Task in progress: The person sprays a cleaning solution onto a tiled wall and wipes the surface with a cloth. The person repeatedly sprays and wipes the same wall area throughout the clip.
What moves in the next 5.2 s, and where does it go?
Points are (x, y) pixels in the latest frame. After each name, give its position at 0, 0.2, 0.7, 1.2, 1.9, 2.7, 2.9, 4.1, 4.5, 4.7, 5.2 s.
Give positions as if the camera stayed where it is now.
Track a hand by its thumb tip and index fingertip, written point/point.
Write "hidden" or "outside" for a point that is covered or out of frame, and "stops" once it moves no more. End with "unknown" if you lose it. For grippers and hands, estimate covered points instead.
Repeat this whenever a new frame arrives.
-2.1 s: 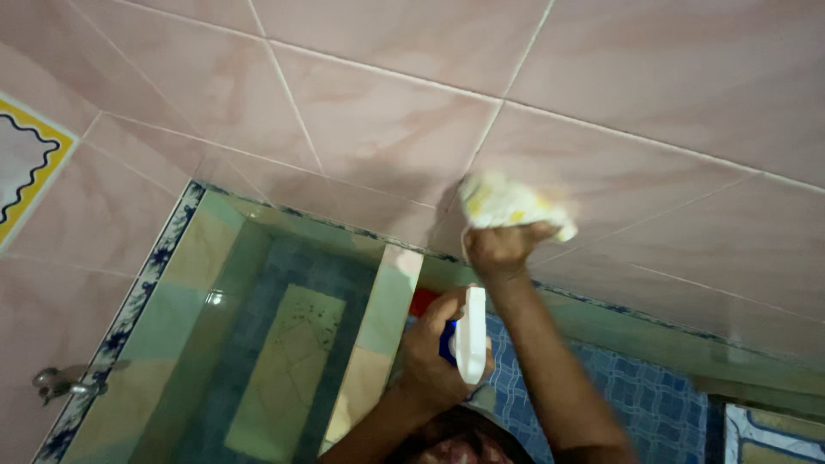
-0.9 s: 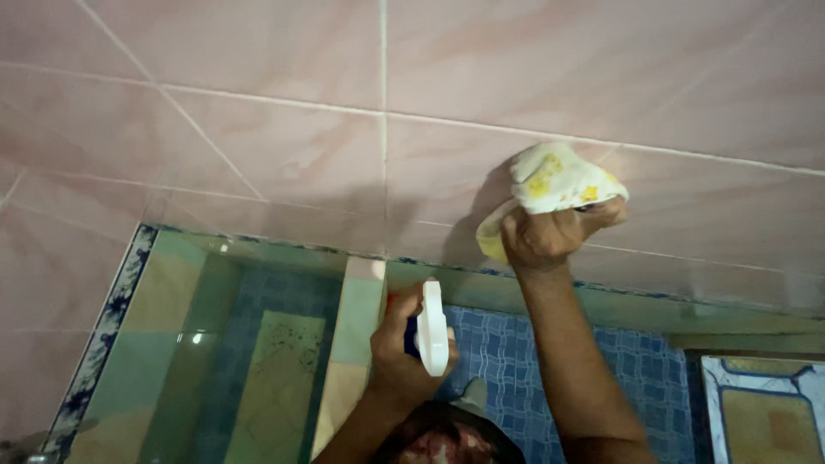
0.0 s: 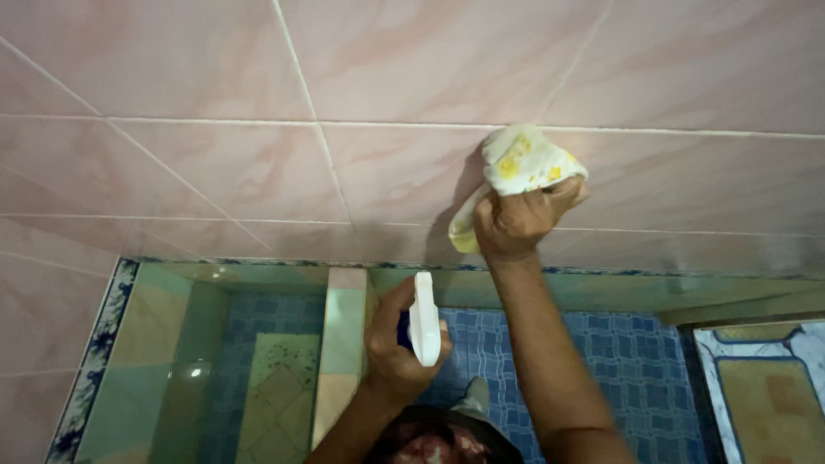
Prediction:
spray bottle with white nozzle: (421, 321) (422, 319) (432, 307) (464, 333) (460, 352) (512, 361) (575, 377) outside outside outside outside
white and yellow cloth: (522, 168) (503, 204) (469, 283) (488, 337) (495, 338) (553, 340) (623, 356) outside outside outside outside
left hand: (438, 321)/(416, 278) (439, 320)/(415, 277) (450, 317)/(432, 268) (473, 352)/(475, 300) (478, 363)/(475, 316) (526, 375)/(538, 325) (581, 396)/(610, 350) outside outside outside outside
right hand: (503, 189)/(496, 169) (485, 211)/(483, 197) (476, 271)/(470, 259) (504, 305)/(488, 298) (550, 442)/(543, 414) (629, 414)/(627, 390) (632, 369)/(635, 341) outside outside outside outside

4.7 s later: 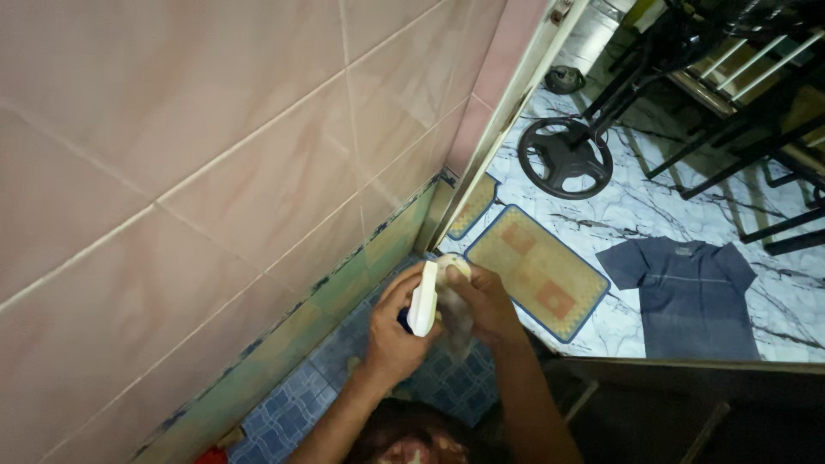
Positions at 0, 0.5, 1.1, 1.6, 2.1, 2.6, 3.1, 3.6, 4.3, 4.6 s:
spray bottle with white nozzle: (421, 303) (429, 228) (455, 162) (460, 139) (466, 129) (452, 141) (440, 147) stops
white and yellow cloth: (454, 307) (469, 223) (486, 165) (483, 175) (482, 175) (449, 122) (429, 158) (438, 131) (443, 115) (436, 171)
left hand: (437, 317)/(427, 271) (440, 241)/(430, 204) (467, 176)/(453, 143) (472, 148)/(455, 122) (479, 140)/(462, 114) (462, 149)/(448, 121) (449, 159)/(434, 127) (451, 157)/(435, 125) stops
right hand: (453, 271)/(439, 275) (493, 209)/(478, 202) (506, 152)/(484, 148) (494, 151)/(474, 155) (488, 155)/(472, 156) (452, 122)/(445, 127) (436, 138)/(431, 132) (443, 121)/(441, 133) (446, 108)/(444, 110) (437, 135)/(434, 142)

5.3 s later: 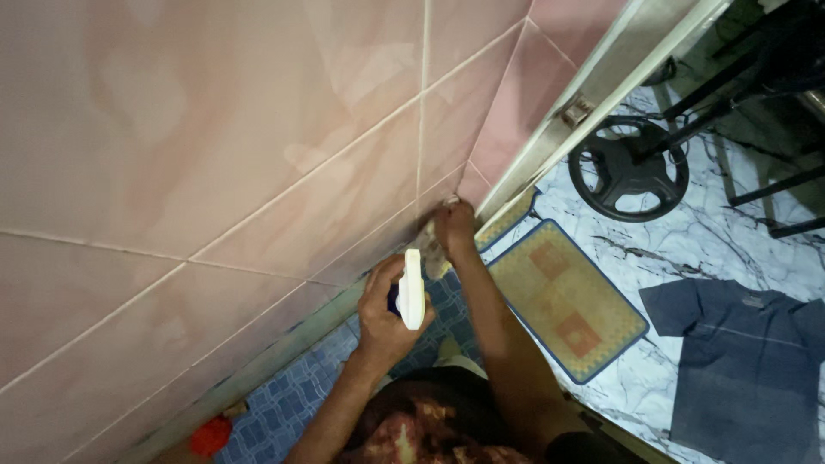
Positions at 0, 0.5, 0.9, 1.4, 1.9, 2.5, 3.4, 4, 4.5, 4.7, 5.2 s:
spray bottle with white nozzle: (410, 291) (412, 285) (416, 288) (409, 286) (412, 292) (414, 291) (403, 298) (412, 301) (428, 299) (438, 299) (448, 305)
white and yellow cloth: (432, 242) (429, 229) (434, 215) (423, 228) (427, 222) (409, 228) (413, 234) (410, 250) (439, 218) (459, 221) (473, 221)
left hand: (425, 301)/(405, 261) (427, 296)/(409, 256) (428, 296)/(410, 256) (425, 298)/(405, 259) (426, 301)/(406, 260) (429, 299)/(408, 257) (417, 298)/(397, 265) (427, 307)/(409, 269) (439, 302)/(425, 261) (450, 306)/(436, 264) (460, 310)/(449, 270)
right hand: (443, 207)/(440, 211) (443, 199)/(440, 205) (445, 203)/(444, 211) (434, 213)/(428, 215) (435, 213)/(431, 217) (423, 211)/(418, 216) (426, 219)/(419, 218) (422, 227)/(416, 223) (462, 195)/(453, 184) (478, 198)/(469, 187) (495, 200)/(482, 193)

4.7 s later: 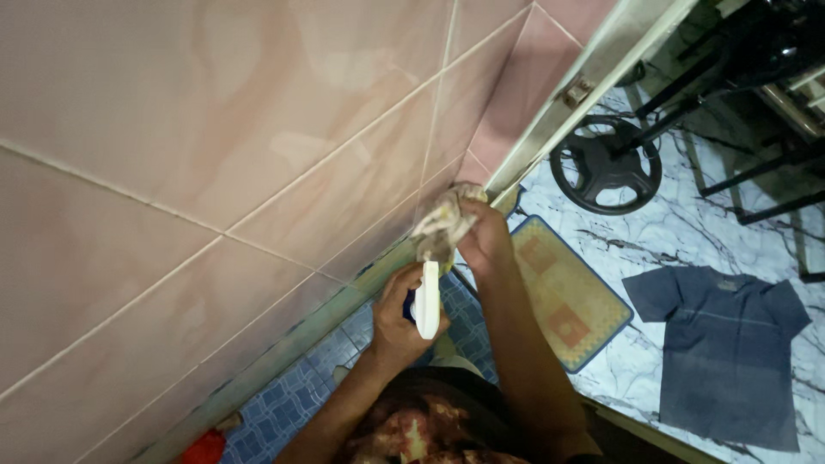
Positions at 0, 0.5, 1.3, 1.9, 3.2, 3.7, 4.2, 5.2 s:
spray bottle with white nozzle: (427, 302) (437, 308) (442, 311) (447, 297) (438, 254) (437, 261) (425, 271) (422, 314)
white and yellow cloth: (445, 223) (459, 222) (502, 232) (511, 196) (464, 227) (457, 241) (465, 214) (470, 183)
left hand: (439, 309)/(425, 266) (449, 312)/(437, 272) (456, 315)/(441, 276) (460, 304)/(446, 261) (443, 279)/(451, 236) (440, 284)/(453, 244) (434, 292)/(441, 249) (439, 329)/(440, 274)
right hand: (464, 199)/(454, 189) (481, 201)/(468, 194) (461, 232)/(462, 208) (498, 202)/(489, 169) (471, 225)/(462, 210) (453, 249)/(451, 233) (489, 207)/(474, 191) (459, 199)/(459, 186)

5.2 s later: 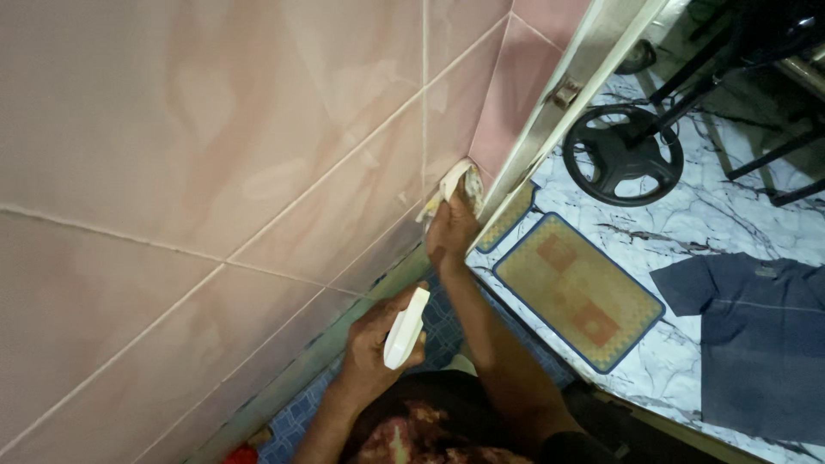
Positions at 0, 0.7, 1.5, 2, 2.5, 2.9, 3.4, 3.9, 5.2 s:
spray bottle with white nozzle: (405, 330) (399, 321) (395, 312) (389, 324) (393, 275) (389, 279) (387, 279) (391, 280) (390, 289)
white and yellow cloth: (455, 187) (450, 181) (437, 210) (431, 206) (421, 219) (415, 250) (411, 238) (424, 210) (404, 242)
left hand: (424, 343)/(419, 287) (415, 323)/(406, 283) (415, 308)/(393, 274) (406, 314)/(386, 287) (409, 276)/(392, 246) (402, 282)/(386, 252) (403, 281)/(386, 252) (405, 279)/(390, 250) (403, 282)/(392, 256)
right hand: (446, 204)/(446, 191) (441, 194)/(444, 169) (425, 209)/(423, 203) (417, 217)/(418, 219) (412, 214)/(408, 214) (414, 225)/(411, 230) (417, 211)/(409, 221) (415, 217)/(418, 200) (420, 212)/(418, 213)

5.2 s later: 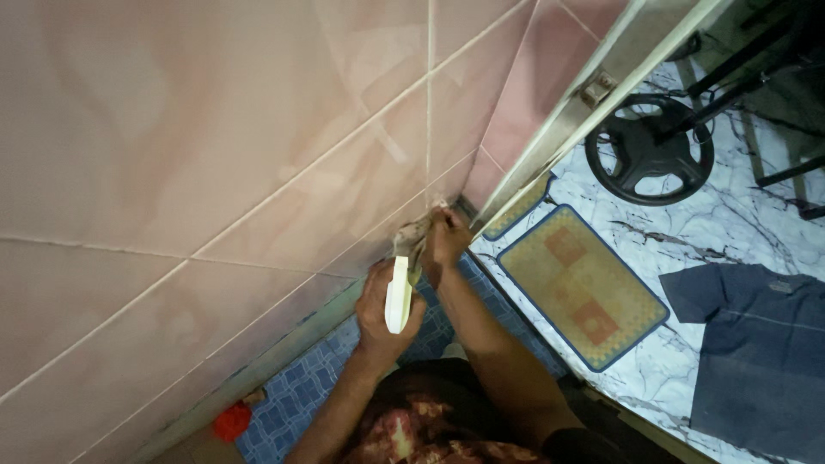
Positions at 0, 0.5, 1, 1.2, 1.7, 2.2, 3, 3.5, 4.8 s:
spray bottle with white nozzle: (398, 296) (401, 294) (398, 297) (398, 298) (393, 314) (402, 343) (423, 410) (432, 351) (509, 310)
white and yellow cloth: (415, 236) (417, 233) (424, 242) (428, 239) (421, 255) (442, 274) (466, 318) (482, 347) (531, 336)
left hand: (412, 289)/(402, 263) (416, 289)/(402, 258) (413, 291)/(398, 262) (413, 295)/(398, 263) (408, 306)/(395, 276) (421, 334)/(410, 300) (445, 412)/(416, 366) (452, 354)/(411, 327) (522, 320)/(494, 284)
right hand: (435, 206)/(432, 207) (437, 207)/(433, 208) (444, 213)/(439, 211) (449, 199)/(444, 195) (447, 217)/(445, 216) (454, 270)/(447, 266) (421, 347)/(411, 337) (484, 326)/(483, 308) (541, 308)/(536, 290)

